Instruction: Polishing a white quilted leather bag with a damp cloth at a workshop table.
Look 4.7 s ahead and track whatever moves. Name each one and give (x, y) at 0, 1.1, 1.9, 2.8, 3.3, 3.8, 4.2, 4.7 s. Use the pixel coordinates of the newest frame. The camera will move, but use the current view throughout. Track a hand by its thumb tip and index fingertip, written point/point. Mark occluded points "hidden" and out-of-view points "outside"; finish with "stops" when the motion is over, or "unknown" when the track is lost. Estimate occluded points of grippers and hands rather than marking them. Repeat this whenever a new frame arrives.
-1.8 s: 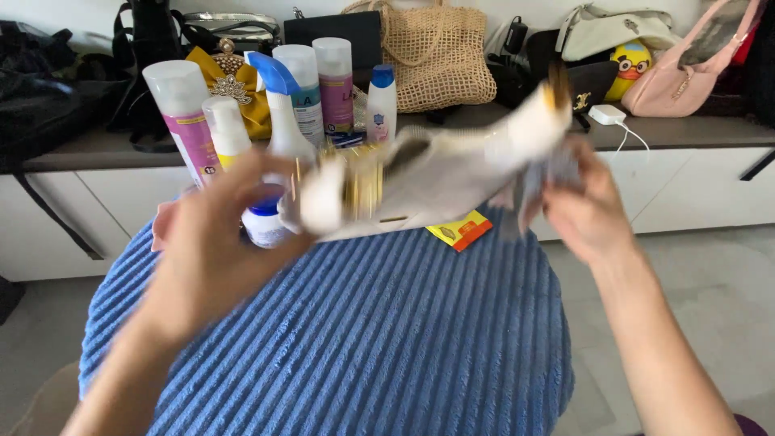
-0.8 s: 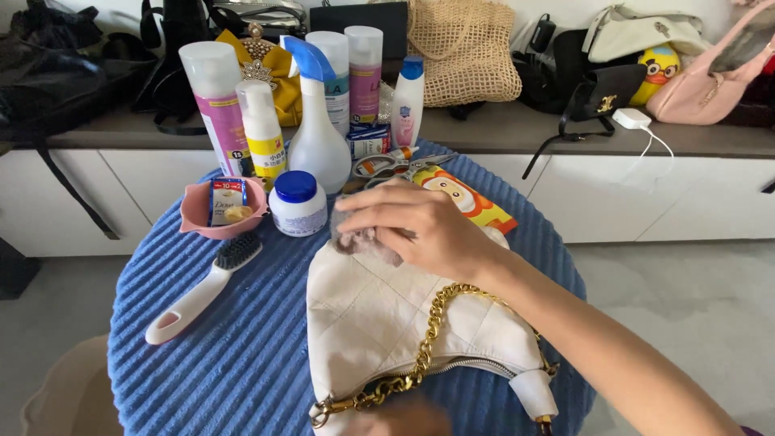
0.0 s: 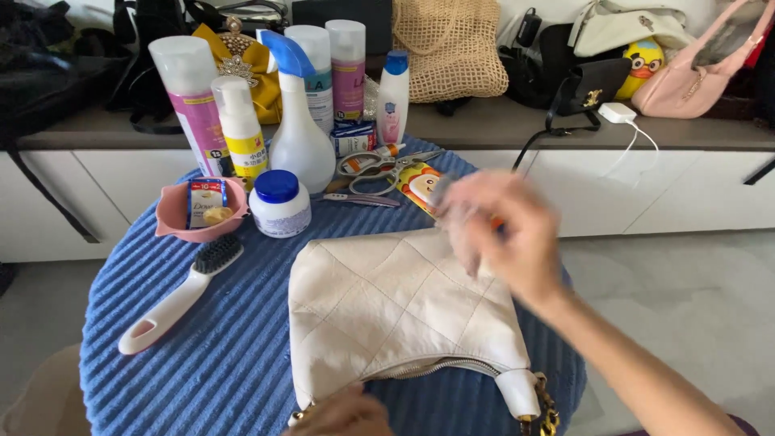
white quilted leather bag with gold chain: (400, 303) (414, 306) (408, 305) (402, 304) (393, 298) (389, 291) (392, 290) (382, 292)
grey-pink cleaning cloth: (458, 218) (337, 186) (285, 302) (332, 241) (405, 200) (405, 222) (315, 348) (456, 212)
left hand: outside (342, 407)/(345, 399) (345, 409)/(347, 407) (347, 408)/(344, 403) (343, 403)/(335, 398) (341, 402)/(337, 399) (340, 402)/(333, 401) (334, 401)/(324, 402)
right hand: (461, 218)/(447, 208) (355, 207)/(325, 184) (301, 305)/(265, 307) (351, 286)/(313, 272) (407, 226)/(384, 216) (419, 241)/(394, 239) (362, 341)/(316, 345) (449, 236)/(441, 224)

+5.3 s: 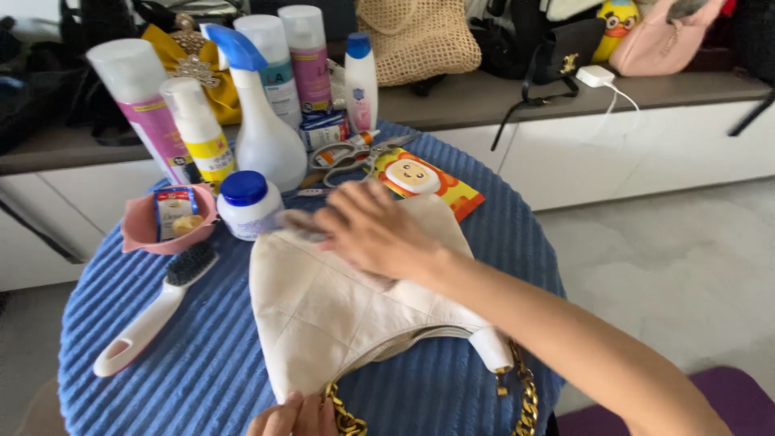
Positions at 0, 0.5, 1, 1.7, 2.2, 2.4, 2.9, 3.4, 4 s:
white quilted leather bag with gold chain: (363, 285) (372, 281) (376, 280) (370, 290) (376, 291) (378, 293) (374, 301) (379, 299) (385, 295)
grey-pink cleaning cloth: (312, 228) (467, 192) (309, 328) (338, 209) (420, 249) (459, 240) (333, 232) (391, 230) (270, 271)
left hand: (324, 401)/(318, 397) (332, 400)/(322, 397) (329, 397)/(322, 394) (331, 398)/(324, 396) (334, 401)/(322, 395) (337, 401)/(325, 396) (337, 400)/(325, 400) (343, 398)/(328, 396) (344, 398)/(329, 397)
right hand: (325, 248)/(326, 218) (463, 188)/(480, 198) (323, 322)/(276, 320) (331, 214)/(323, 189) (417, 237)/(393, 219) (447, 212)/(436, 218) (262, 295)/(232, 263) (374, 276)/(336, 260) (238, 304)/(221, 286)

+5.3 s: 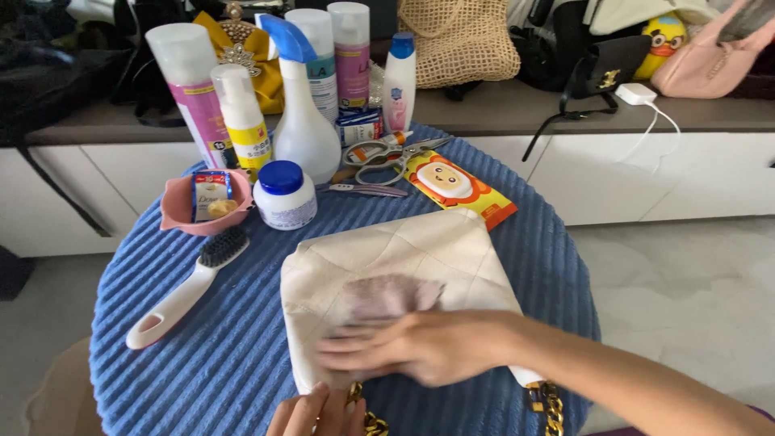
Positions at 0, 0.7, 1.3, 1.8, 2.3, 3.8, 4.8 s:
white quilted leather bag with gold chain: (400, 288) (394, 289) (392, 290) (402, 303) (398, 309) (398, 310) (402, 302)
grey-pink cleaning cloth: (385, 303) (510, 239) (540, 300) (405, 223) (417, 236) hidden (339, 196)
left hand: (353, 396)/(344, 393) (341, 400)/(334, 391) (338, 400)/(329, 396) (324, 295)/(313, 244) (328, 329)/(323, 296) (300, 301)/(288, 303) (303, 302)/(295, 274)
right hand: (405, 359)/(327, 358) (509, 232)/(491, 204) (563, 299)/(533, 297) (411, 241)/(403, 217) (432, 268)/(388, 257) (275, 272)/(307, 262) (341, 214)/(331, 222)

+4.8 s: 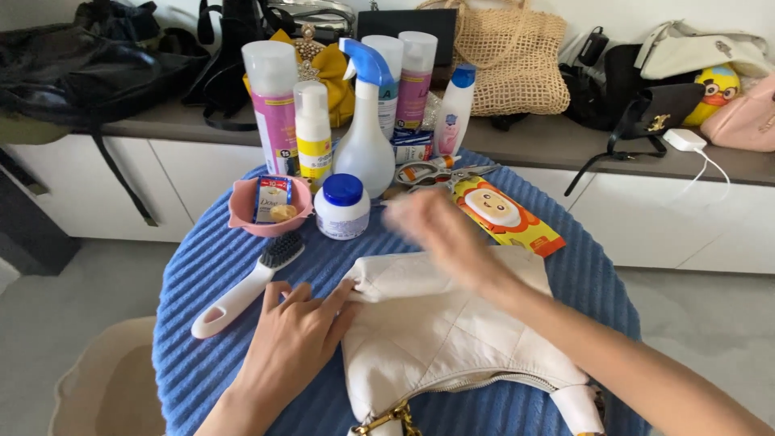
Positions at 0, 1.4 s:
grey-pink cleaning cloth: (406, 216) (576, 326)
right hand: (408, 232)/(394, 239) (541, 287)/(507, 260)

